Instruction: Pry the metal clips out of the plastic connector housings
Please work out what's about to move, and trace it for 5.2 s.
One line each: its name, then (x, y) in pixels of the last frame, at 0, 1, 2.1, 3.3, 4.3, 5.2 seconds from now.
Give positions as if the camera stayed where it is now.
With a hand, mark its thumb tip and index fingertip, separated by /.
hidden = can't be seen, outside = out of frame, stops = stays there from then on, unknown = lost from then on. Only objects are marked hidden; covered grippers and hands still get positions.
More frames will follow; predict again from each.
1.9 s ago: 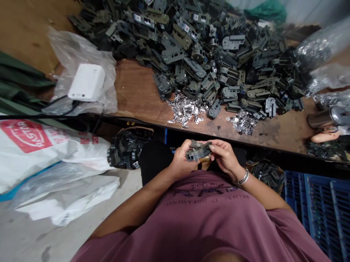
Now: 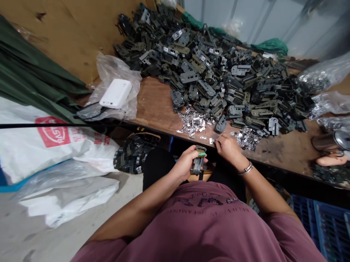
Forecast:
dark grey plastic connector housing: (198, 162) (203, 157) (188, 166) hidden hidden hidden
dark grey plastic connector housing: (220, 124) (220, 124) (220, 124) (217, 144) (205, 152) (206, 160)
left hand: (204, 154)/(202, 151) (207, 165)/(206, 158) (185, 148)/(193, 156) (217, 163)/(211, 148) (216, 159)/(209, 152) (215, 168)/(210, 158)
right hand: (217, 141)/(217, 145) (209, 159)/(204, 159) (211, 167)/(207, 166) (214, 148)/(216, 139) (225, 142)/(224, 142) (218, 162)/(212, 163)

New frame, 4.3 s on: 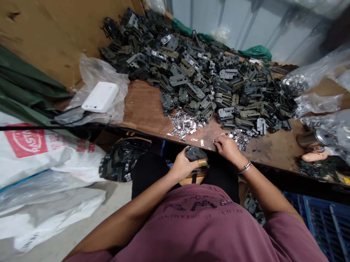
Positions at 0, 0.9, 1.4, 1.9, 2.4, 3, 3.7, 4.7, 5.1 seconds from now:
dark grey plastic connector housing: (195, 154) (196, 163) (194, 162) (188, 161) (190, 159) (191, 159) (173, 169) hidden hidden
dark grey plastic connector housing: hidden hidden hidden hidden hidden hidden hidden (212, 138) (198, 150)
left hand: (206, 161)/(200, 154) (205, 170)/(201, 160) (204, 170)/(197, 157) (194, 160)/(195, 150) (198, 160)/(197, 152) (199, 166)/(193, 160) (175, 149)/(183, 155) (195, 151)/(198, 157) (203, 155)/(201, 152)
right hand: (216, 144)/(215, 144) (209, 163)/(203, 165) (206, 158)/(203, 155) (202, 145)/(202, 146) (198, 154)/(200, 153) (198, 159)/(193, 158) (203, 162)/(199, 161) (214, 144)/(207, 141) (224, 136)/(221, 136)

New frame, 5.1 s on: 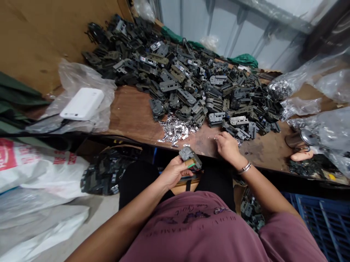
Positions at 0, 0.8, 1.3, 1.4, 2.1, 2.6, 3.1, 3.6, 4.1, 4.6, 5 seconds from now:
dark grey plastic connector housing: (190, 156) (190, 166) (185, 166) (184, 165) (180, 170) (172, 172) (177, 163) (180, 165) (174, 167) (170, 175) (167, 182)
left hand: (195, 161)/(194, 158) (198, 172)/(194, 162) (192, 173)/(187, 165) (192, 173)/(187, 163) (183, 170)/(187, 161) (178, 162)/(176, 160) (185, 170)/(182, 162) (187, 172)/(182, 166) (182, 168)/(178, 167) unknown
right hand: (216, 141)/(213, 140) (205, 164)/(200, 164) (203, 168)/(197, 163) (204, 165)/(200, 159) (187, 164)/(185, 156) (185, 147)/(186, 150) (183, 163)/(181, 164) (186, 167)/(182, 166) (190, 168)/(184, 163) (189, 172)/(184, 172) (220, 145)/(218, 141)

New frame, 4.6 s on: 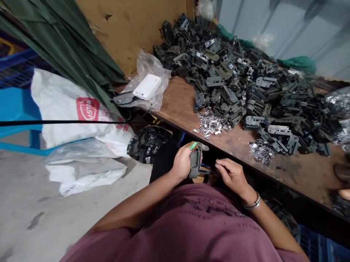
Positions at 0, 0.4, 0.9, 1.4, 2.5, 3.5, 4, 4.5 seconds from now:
dark grey plastic connector housing: (266, 137) (266, 137) (263, 137) (221, 157) (219, 154) (217, 158) (205, 156) (207, 159)
right hand: (218, 166)/(214, 164) (253, 149)/(252, 145) (267, 139)/(265, 137) (250, 145)/(247, 144) (230, 156)/(229, 158) (227, 154)/(223, 152) (221, 136)/(217, 134) (237, 141)/(236, 140)

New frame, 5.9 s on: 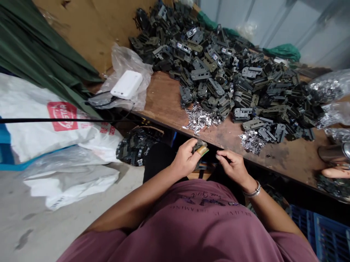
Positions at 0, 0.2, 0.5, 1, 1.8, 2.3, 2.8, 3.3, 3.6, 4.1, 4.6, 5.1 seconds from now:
dark grey plastic connector housing: (199, 148) (193, 158) (192, 164) hidden hidden hidden hidden hidden hidden hidden hidden hidden
olive grey plastic connector housing: (253, 124) (253, 124) (253, 124) (253, 124) (211, 149) (212, 151) (207, 148) (199, 146) (200, 149) (204, 148) (207, 149) (209, 152)
left hand: (206, 148)/(203, 151) (195, 140)/(199, 149) (206, 152)/(203, 155) (207, 151)/(202, 150) (220, 155)/(214, 150) (217, 159)/(213, 151) (213, 156)/(206, 148) (207, 154)/(198, 147) (210, 155)/(199, 148) (213, 157)/(204, 149) (215, 157)/(207, 149) (212, 159)/(211, 150)
right hand: (219, 157)/(215, 155) (222, 154)/(219, 152) (243, 142)/(241, 138) (261, 127)/(255, 121) (241, 136)/(240, 137) (225, 156)/(221, 155) (241, 143)/(238, 141) (243, 140)/(241, 141) (240, 141)/(238, 140) (233, 146)/(226, 142) (225, 143)/(223, 143) (223, 155)/(218, 154)

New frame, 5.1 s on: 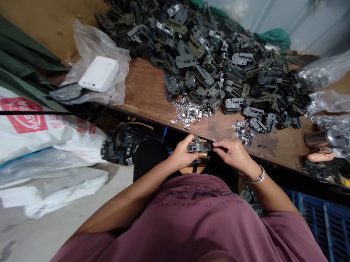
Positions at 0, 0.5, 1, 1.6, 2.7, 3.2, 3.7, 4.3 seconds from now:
olive grey plastic connector housing: (200, 146) (200, 149) (199, 152) (197, 153) (192, 153) (175, 151) (185, 142) (200, 145)
left hand: (203, 153)/(202, 144) (203, 156)/(200, 148) (203, 159)/(202, 151) (204, 161)/(199, 152) (199, 164)/(193, 150) (180, 147)/(183, 140) (190, 147)/(191, 137) (203, 152)/(200, 146)
right hand: (214, 148)/(209, 148) (216, 151)/(210, 149) (215, 157)/(207, 154) (210, 155)/(205, 151) (202, 150)/(199, 146) (190, 129)/(191, 131) (193, 140)/(195, 140) (206, 146)/(200, 146)

